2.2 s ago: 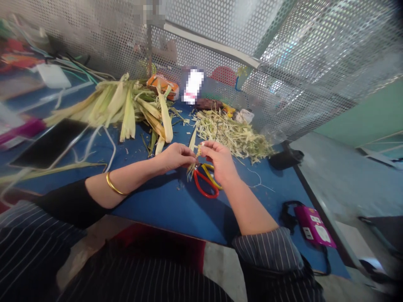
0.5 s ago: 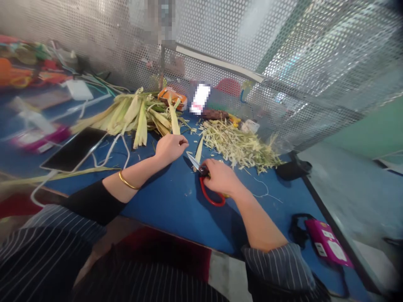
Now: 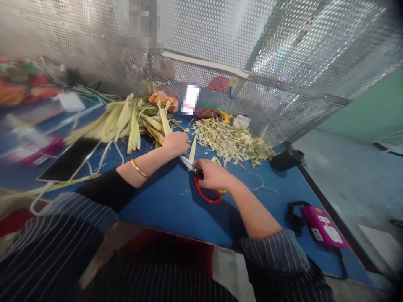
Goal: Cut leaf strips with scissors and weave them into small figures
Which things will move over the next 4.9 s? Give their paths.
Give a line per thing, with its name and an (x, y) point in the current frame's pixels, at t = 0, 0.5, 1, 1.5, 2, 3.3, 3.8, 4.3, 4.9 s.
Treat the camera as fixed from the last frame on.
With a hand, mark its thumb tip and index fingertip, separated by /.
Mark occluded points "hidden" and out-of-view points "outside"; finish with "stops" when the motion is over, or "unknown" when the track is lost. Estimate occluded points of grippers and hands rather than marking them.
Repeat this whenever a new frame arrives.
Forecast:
red and yellow handled scissors: (203, 179) (202, 180) (205, 169) (221, 155) (226, 153) (246, 168) (213, 167) (226, 158) (215, 152)
pale corn husk leaf: (193, 151) (196, 128) (156, 138) (157, 140) (159, 142) (165, 146) (165, 145) (166, 147) (170, 149)
left hand: (189, 146)/(186, 145) (189, 118)/(190, 114) (156, 132)/(157, 128) (159, 133)/(160, 129) (160, 133)/(164, 130) (170, 139)/(174, 139) (169, 138)/(172, 139) (170, 139)/(174, 140) (174, 142)/(176, 141)
right hand: (201, 180)/(195, 169) (203, 183)/(199, 170) (213, 178)/(204, 164) (220, 159)/(215, 150) (229, 158)/(223, 149) (250, 175)/(240, 166) (220, 175)/(212, 167) (230, 165)/(224, 157) (216, 154)/(217, 146)

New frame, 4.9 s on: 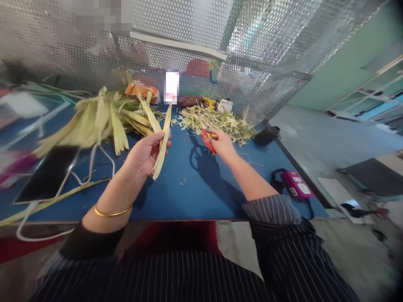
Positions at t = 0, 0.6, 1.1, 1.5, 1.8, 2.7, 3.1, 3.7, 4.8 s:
red and yellow handled scissors: (208, 139) (198, 155) stops
pale corn husk leaf: (163, 143) (167, 146) (169, 146) (176, 152) (180, 148) (181, 149) (186, 154) (180, 149) (182, 140)
thin white string: hidden (224, 157) (259, 150) (252, 152) stops
left hand: (166, 136)/(168, 135) (169, 138)/(171, 137) (170, 140)/(173, 138) (178, 146)/(178, 143) (183, 144)/(181, 140) (184, 143)/(186, 143) (188, 147)/(188, 146) (180, 144)/(177, 140) (191, 146)/(187, 148)
right hand: (206, 140)/(207, 133) (232, 164)/(234, 162) (277, 139)/(277, 141) (266, 150)/(265, 147) (210, 139)/(211, 140) (202, 136)/(200, 141) (191, 144)/(191, 146) (189, 152)/(191, 152) (189, 152)/(188, 157)

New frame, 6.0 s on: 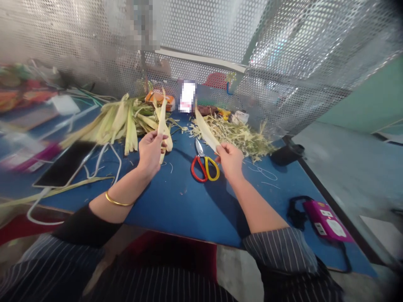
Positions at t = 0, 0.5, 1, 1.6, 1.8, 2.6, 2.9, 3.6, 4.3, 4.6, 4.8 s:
red and yellow handled scissors: (204, 164) (204, 164) (204, 164) (207, 158) (207, 157) (212, 164) stops
pale corn husk leaf: (207, 133) (201, 139) (205, 149) (189, 138) (191, 136) (205, 128) (198, 130) (209, 143) (192, 136) (190, 132) (189, 145)
narrow pale corn husk piece: (162, 122) (168, 134) (151, 157) stops
left hand: (165, 135)/(167, 135) (170, 133)/(169, 124) (199, 149)/(195, 156) (190, 137)/(188, 143) (191, 137)/(189, 142) (206, 148)/(199, 142) (205, 151)/(200, 153) (200, 154)/(194, 156) (202, 146)/(199, 148) (203, 145)/(200, 153) (212, 155)/(206, 161)
right hand: (219, 147)/(217, 150) (218, 147)/(217, 152) (220, 146)/(217, 151) (209, 163)/(210, 155) (208, 161)/(210, 152) (209, 149)/(209, 153) (201, 156)/(203, 159) (273, 132)/(268, 132) (240, 141)/(240, 142) (202, 152)/(202, 159) (214, 150)/(215, 158)

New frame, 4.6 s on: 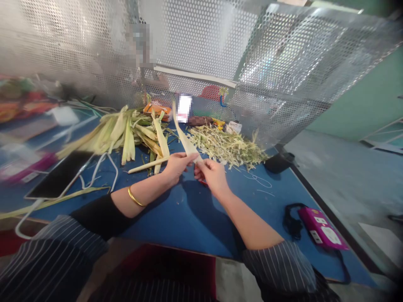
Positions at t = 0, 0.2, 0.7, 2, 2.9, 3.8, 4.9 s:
red and yellow handled scissors: (202, 177) (202, 177) (202, 170) (208, 170) (206, 184) (208, 188) (208, 188)
pale corn husk leaf: (186, 143) (186, 154) (179, 161) (173, 159) (178, 171) (220, 143) hidden
narrow pale corn husk piece: (147, 166) (147, 166) (147, 166) (147, 166) (147, 166) (163, 161) (193, 162)
left hand: (198, 155)/(196, 163) (207, 164)/(202, 170) (192, 158)/(191, 161) (187, 152)/(189, 153) (202, 161)/(198, 169) (165, 162)/(158, 158) (197, 155)/(194, 158)
right hand: (198, 161)/(198, 168) (209, 160)/(210, 167) (208, 174)/(209, 167) (201, 169)/(200, 161) (204, 175)/(208, 175) (235, 156)/(233, 153) (200, 164)/(199, 165)

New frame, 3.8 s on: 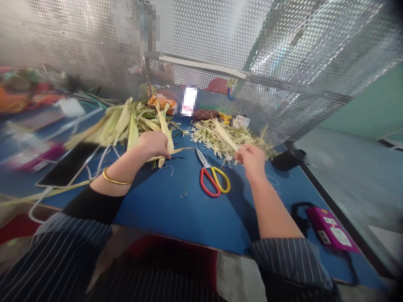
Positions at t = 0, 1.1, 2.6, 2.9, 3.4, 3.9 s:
narrow pale corn husk piece: (167, 154) (199, 155) (201, 144) (202, 142) (204, 146) (203, 147)
left hand: (169, 155)/(162, 151) (202, 149)/(199, 152) (205, 155)/(199, 156) (205, 155)/(200, 157) (204, 153)/(201, 156) (202, 152)/(200, 153)
right hand: (242, 150)/(240, 148) (205, 158)/(204, 159) (203, 160)/(204, 165) (200, 163)/(204, 166) (207, 158)/(205, 162) (207, 159)/(206, 162)

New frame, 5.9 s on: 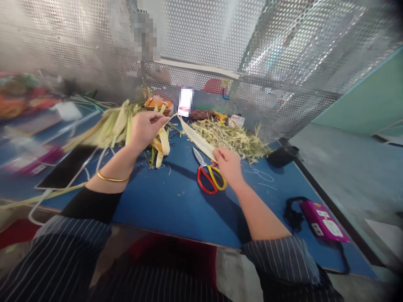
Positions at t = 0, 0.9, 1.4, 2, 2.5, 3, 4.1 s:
narrow pale corn husk piece: (199, 141) (182, 170) (183, 180) (187, 169) (218, 167) (213, 157) (190, 149)
thin yellowish husk strip: (169, 118) (157, 129) (157, 129) (157, 129) (157, 129) (160, 125) hidden
left hand: (168, 119)/(165, 122) (195, 141)/(189, 146) (210, 160)/(205, 163) (190, 134)/(190, 140) (160, 120)/(158, 124) (159, 115)/(156, 120) (171, 122)/(173, 127)
right hand: (215, 151)/(214, 158) (203, 157)/(202, 155) (207, 155)/(208, 157) (223, 148)/(221, 154) (247, 141)/(247, 146) (242, 141)/(241, 145) (196, 162)/(194, 167)

